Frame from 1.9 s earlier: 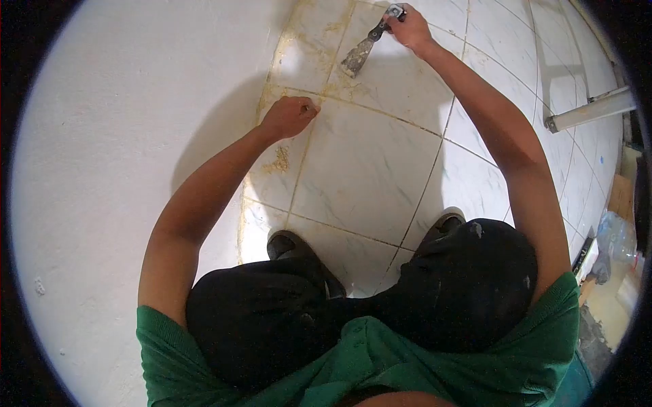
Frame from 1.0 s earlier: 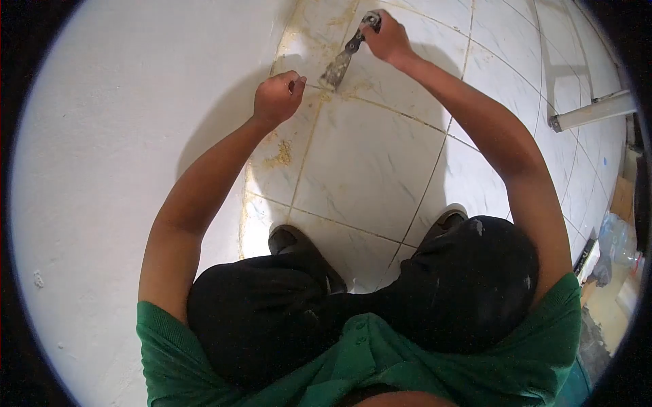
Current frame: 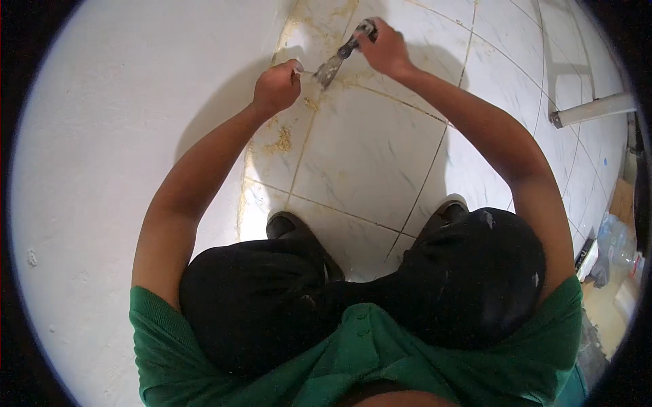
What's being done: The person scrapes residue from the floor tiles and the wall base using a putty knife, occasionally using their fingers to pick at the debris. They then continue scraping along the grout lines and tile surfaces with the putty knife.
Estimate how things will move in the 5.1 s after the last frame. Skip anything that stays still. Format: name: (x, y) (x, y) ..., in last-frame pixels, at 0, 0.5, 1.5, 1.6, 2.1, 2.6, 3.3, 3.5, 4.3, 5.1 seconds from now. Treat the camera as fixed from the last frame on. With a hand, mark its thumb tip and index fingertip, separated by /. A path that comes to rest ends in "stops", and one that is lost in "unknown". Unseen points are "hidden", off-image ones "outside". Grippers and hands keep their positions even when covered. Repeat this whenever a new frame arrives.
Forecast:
putty knife with black handle: (343, 53) (411, 34) (361, 49) (370, 40) (383, 65) (381, 77) (392, 71) (392, 76) (367, 83) (360, 94)
left hand: (296, 75)/(298, 68) (304, 76)/(299, 71) (310, 78)/(304, 74) (308, 80)/(303, 77) stops
right hand: (357, 34)/(367, 30) (430, 13)/(437, 12) (385, 28)/(387, 32) (399, 21)/(399, 24) (413, 53)/(413, 48) (399, 78)/(403, 84) (405, 75)/(411, 71) (406, 79)/(412, 76) (376, 90)/(384, 88) (374, 102)/(381, 96)

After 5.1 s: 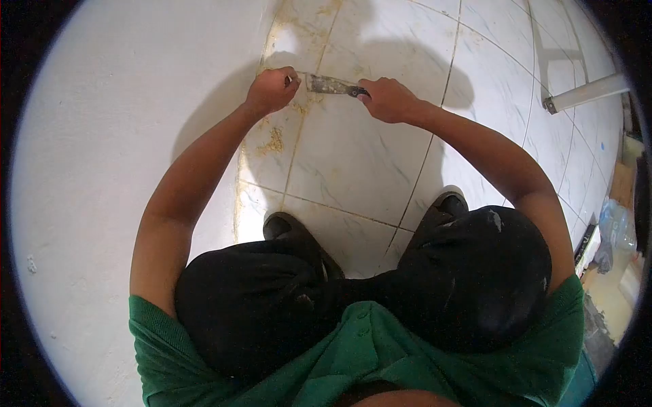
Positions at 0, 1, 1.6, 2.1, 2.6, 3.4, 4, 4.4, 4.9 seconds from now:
putty knife with black handle: (348, 90) (348, 85) (345, 76) (342, 87) (343, 83) (348, 87) (344, 89) (406, 56) (481, 103)
left hand: (298, 80)/(294, 80) (296, 81)/(291, 82) (296, 82)/(292, 83) (294, 80)/(289, 80) (290, 78)/(284, 75) (286, 71)/(279, 67) (295, 79)/(289, 78) (292, 79)/(288, 78) (356, 68)/(350, 69)
right hand: (363, 97)/(370, 90) (363, 91)/(370, 86) (365, 82)/(367, 77) (362, 93)/(363, 90) (357, 95)/(361, 88) (356, 98)/(364, 93) (356, 88)/(356, 82) (417, 59)/(424, 58) (495, 111)/(498, 116)

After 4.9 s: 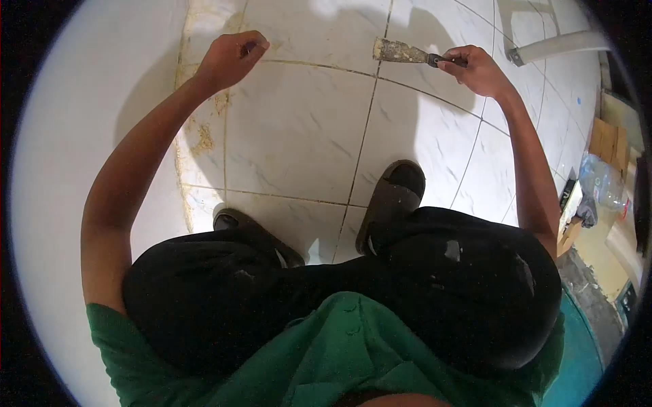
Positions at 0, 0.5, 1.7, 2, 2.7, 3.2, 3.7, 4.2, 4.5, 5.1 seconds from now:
putty knife with black handle: (426, 58) (430, 76) (394, 76) (385, 72) (372, 73) (366, 74) (370, 67) (349, 69) (344, 69) (334, 71)
left hand: (264, 45)/(260, 47) (396, 55)/(380, 63) (388, 70)/(405, 81) (378, 67)/(395, 76) (362, 67)/(380, 75) (342, 68)/(363, 79) (317, 69)/(341, 82) (349, 44)/(363, 66) (372, 33)/(385, 56) (387, 24)/(399, 51)
right hand: (443, 66)/(449, 70) (443, 82)/(444, 81) (412, 84)/(417, 84) (404, 78)/(408, 76) (390, 83)/(395, 82) (379, 83)/(384, 78) (381, 78)/(387, 72) (369, 91)/(371, 84) (367, 94)/(373, 82) (355, 97)/(365, 82)

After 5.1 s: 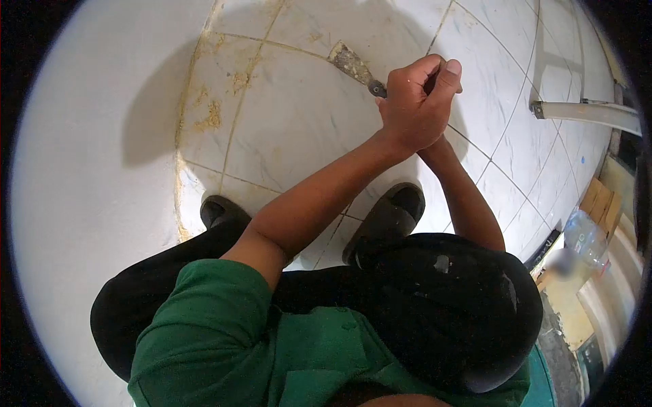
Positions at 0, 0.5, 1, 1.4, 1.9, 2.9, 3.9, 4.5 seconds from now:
putty knife with black handle: (371, 83) (365, 72) (358, 77) (364, 63) (371, 52) (391, 60) (427, 45) (353, 83)
left hand: (453, 63)/(453, 91) (452, 61)/(449, 90) (448, 64)/(449, 94) (450, 63)/(452, 95) (408, 46)/(411, 69) (389, 66)/(395, 51) (410, 36)/(429, 40) (317, 79)/(327, 72)
right hand: (386, 116)/(398, 102) (374, 107)/(385, 94) (381, 103)/(392, 91) (368, 95)/(377, 86) (378, 74)/(379, 70) (421, 56)/(416, 57) (461, 66)/(448, 61) (380, 96)/(381, 107)

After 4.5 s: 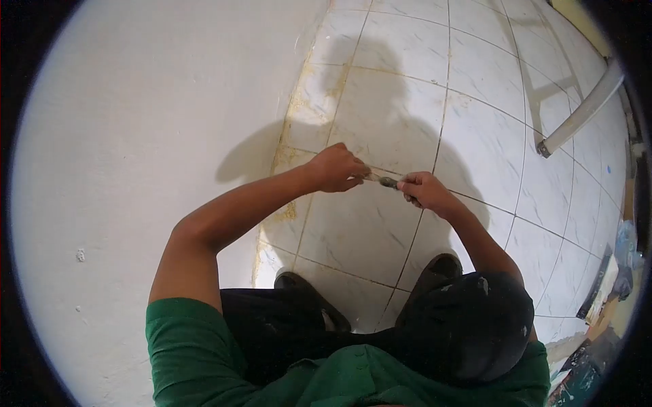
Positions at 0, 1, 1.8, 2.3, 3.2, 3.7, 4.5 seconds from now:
putty knife with black handle: (381, 180) (399, 145) (389, 140) (374, 87) (379, 74) (396, 114) (425, 130)
left hand: (358, 180)/(364, 175) (405, 135)/(408, 150) (395, 132)/(398, 140) (382, 81)/(378, 89) (387, 69)/(381, 74) (398, 106)/(397, 110) (411, 122)/(402, 135)
right hand: (399, 185)/(402, 193) (481, 190)/(499, 167) (438, 218)/(439, 208) (457, 156)/(458, 153) (502, 165)/(504, 160) (429, 104)/(425, 123) (423, 113)/(420, 119)

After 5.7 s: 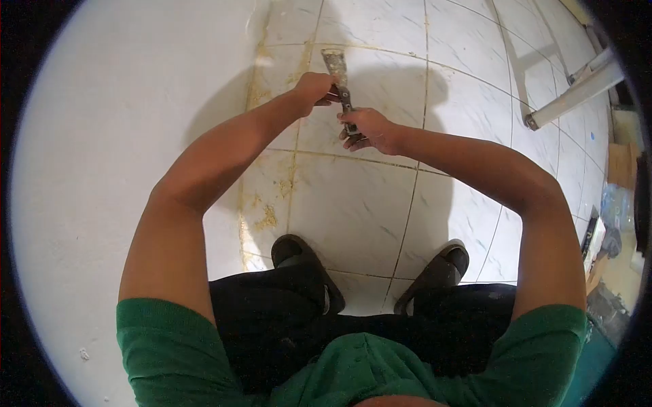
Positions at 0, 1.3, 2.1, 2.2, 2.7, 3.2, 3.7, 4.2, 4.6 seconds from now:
putty knife with black handle: (343, 93) (347, 29) (329, 12) (336, 11) (338, 6) (320, 7) (313, 16) (307, 16) (303, 10)
left hand: (338, 76)/(341, 84) (361, 26)/(346, 33) (330, 8)/(325, 7) (336, 7)/(330, 11) (339, 2)/(334, 9) (314, 1)/(319, 6) (311, 19)/(311, 20) (298, 15)/(303, 18) (291, 11)/(296, 12)
right hand: (338, 114)/(343, 124) (472, 96)/(474, 95) (486, 95)/(489, 87) (462, 58)/(467, 57) (433, 17)/(437, 18) outside/(336, 7) (315, 11)/(323, 18) (304, 14)/(309, 21) (299, 7)/(304, 11)

